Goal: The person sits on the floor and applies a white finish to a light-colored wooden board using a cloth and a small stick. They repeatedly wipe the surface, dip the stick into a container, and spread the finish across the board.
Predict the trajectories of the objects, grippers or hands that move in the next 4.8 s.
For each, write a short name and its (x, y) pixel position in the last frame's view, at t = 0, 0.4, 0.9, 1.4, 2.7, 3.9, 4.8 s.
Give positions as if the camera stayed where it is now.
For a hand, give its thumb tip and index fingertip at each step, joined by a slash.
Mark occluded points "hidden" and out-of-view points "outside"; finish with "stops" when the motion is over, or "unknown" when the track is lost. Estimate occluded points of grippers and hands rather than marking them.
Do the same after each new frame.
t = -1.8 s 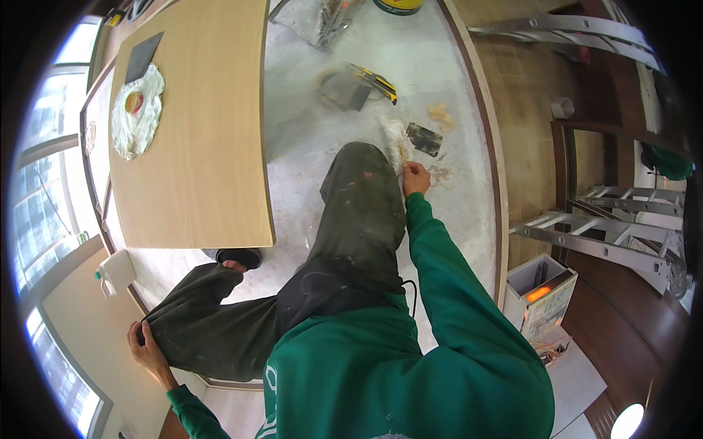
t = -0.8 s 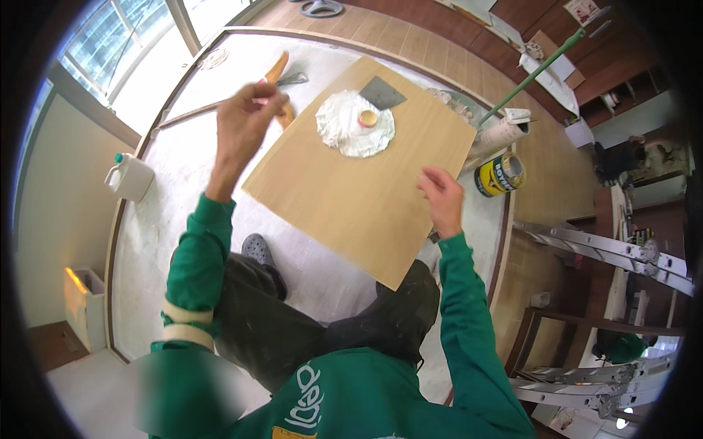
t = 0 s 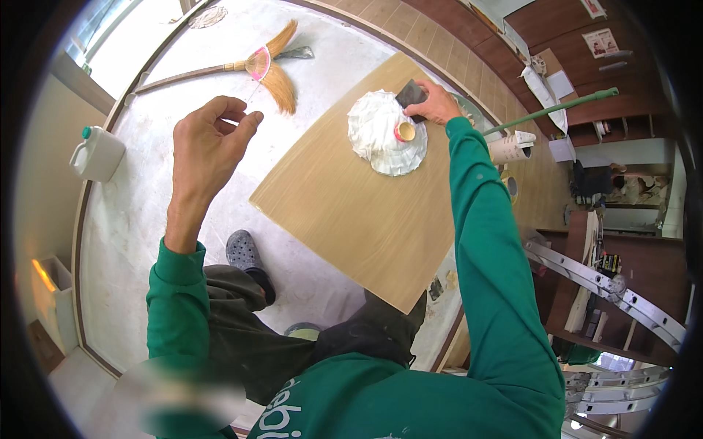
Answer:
gray square scraper sheet: (412, 98) (426, 84) (438, 217) (436, 312) hidden hidden (423, 268)
small round cup of tan putty: (405, 132) (405, 132) (405, 132) (405, 132) (405, 132) (356, 175) (468, 281)
left hand: (254, 114)/(241, 109) (260, 113)/(247, 109) (252, 106)/(242, 103) (220, 102)/(207, 96) (317, 129)/(304, 119) (351, 204)/(352, 166) (330, 162)/(313, 142)
right hand: (406, 111)/(417, 81) (434, 92)/(432, 79) (381, 319)/(368, 323) (449, 307)/(445, 303) (420, 177)/(427, 167) (346, 201)/(372, 185) (468, 280)/(471, 282)

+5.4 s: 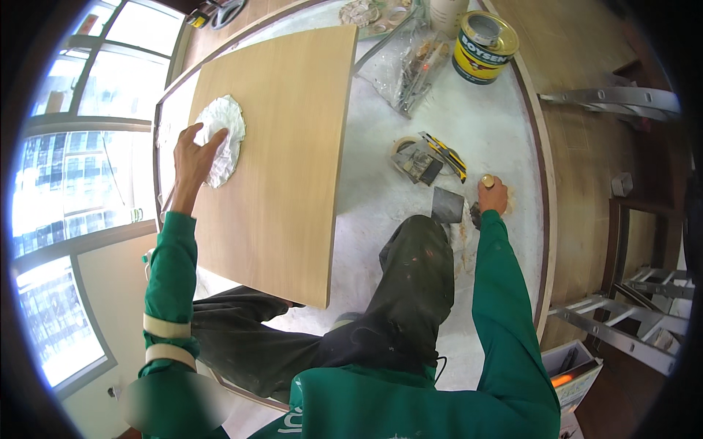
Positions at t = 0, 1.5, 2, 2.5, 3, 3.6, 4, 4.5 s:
round white cloth: (222, 137) (251, 328) (231, 316) (212, 239) (203, 226) (197, 230) (199, 228) (199, 240)
left hand: (220, 132)/(201, 125) (222, 320)/(229, 311) (204, 322)/(211, 306) (140, 282)/(148, 277) stops
right hand: (481, 181)/(492, 177) (275, 292)/(276, 271) (206, 302)/(207, 282) (202, 240)/(198, 233) (209, 232)/(204, 236) (202, 232)/(195, 241) (203, 230)/(199, 238) (203, 241)/(198, 250)

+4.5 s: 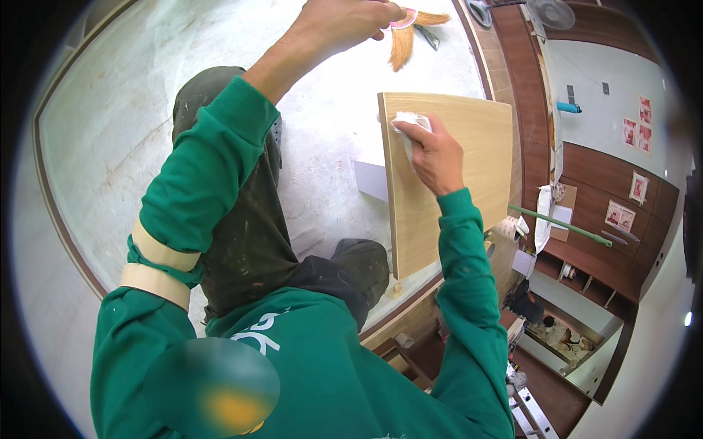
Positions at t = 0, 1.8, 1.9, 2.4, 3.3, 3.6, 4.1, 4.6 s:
round white cloth: (410, 124) (340, 128) (347, 123) (354, 134) (360, 151) (363, 168) (342, 214) (374, 265)
left hand: (399, 9)/(385, 17) (352, 100)/(349, 91) (360, 95)/(357, 89) (369, 109)/(367, 103) (371, 127)/(370, 119) (374, 150)/(373, 142) (352, 191)/(353, 180) (384, 257)/(386, 234)
right hand: (415, 137)/(399, 121) (351, 250)/(349, 242) (359, 255)/(357, 248) (360, 257)/(357, 249) (363, 258)/(361, 252) (359, 260)/(356, 254) (372, 268)/(369, 261) (364, 281)/(390, 261)

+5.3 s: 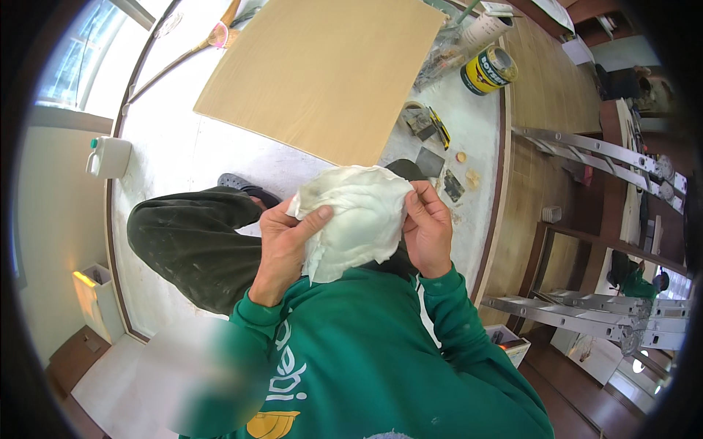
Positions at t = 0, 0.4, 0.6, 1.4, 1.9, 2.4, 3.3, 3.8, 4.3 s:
round white cloth: (351, 217) (449, 197) (448, 201) (476, 198) (468, 211) (510, 72) (522, 82) (521, 163) (285, 222)
left hand: (332, 210)/(334, 191) (426, 226)/(443, 198) (444, 258)/(462, 223) (150, 222)/(132, 210) (152, 212)/(135, 200) (158, 215)/(143, 198) (158, 221)/(143, 202) (176, 213)/(158, 203) (266, 225)/(273, 199)
right hand: (410, 195)/(402, 190) (481, 217)/(451, 194) (461, 210)/(442, 195) (487, 182)/(485, 177) (479, 190)/(479, 189) (507, 67)/(510, 65) (522, 64)/(526, 62) (580, 138)/(558, 135) (278, 197)/(275, 177)

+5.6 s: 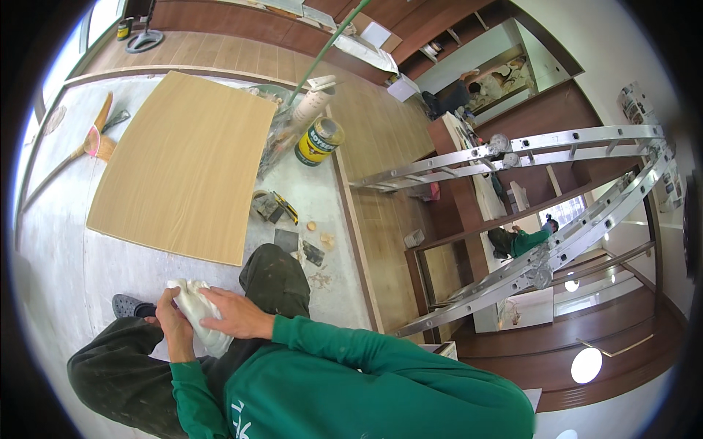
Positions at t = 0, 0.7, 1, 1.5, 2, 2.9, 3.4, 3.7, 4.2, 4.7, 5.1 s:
round white cloth: (201, 313) (191, 310) (188, 309) (188, 313) (198, 303) (159, 253) (147, 246) (140, 244) (129, 240) (124, 238) (124, 238)
left hand: (174, 289)/(178, 283) (168, 283)/(176, 275) (162, 284)/(166, 278) (156, 284)/(158, 276) (166, 276)/(165, 270) (161, 254)/(153, 247) (152, 252)/(144, 243) (145, 251)/(138, 242) (132, 245)/(126, 238) (127, 243)/(120, 236) (127, 243)/(121, 236)
right hand: (207, 320)/(203, 287) (196, 316)/(193, 305) (192, 314)/(189, 298) (212, 317)/(208, 303) (252, 298)/(248, 289) (277, 282)/(274, 277) stops

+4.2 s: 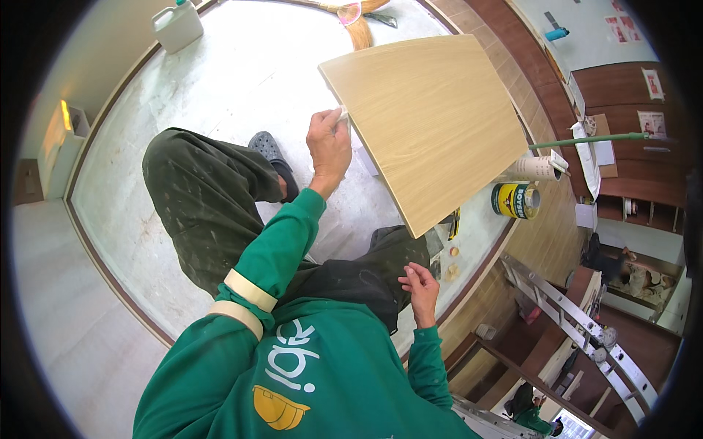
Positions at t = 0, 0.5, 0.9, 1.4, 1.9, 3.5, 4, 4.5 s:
round white cloth: (343, 115) (340, 110) (340, 109) (339, 107) (335, 100) (388, 193) (382, 178) (376, 166)
left hand: (342, 122)/(341, 111) (338, 115)/(338, 104) (340, 115)/(339, 105) (335, 115)/(336, 103) (331, 106)/(332, 94) (389, 203)/(388, 183) (381, 191)/(380, 171) (374, 178)/(375, 158)

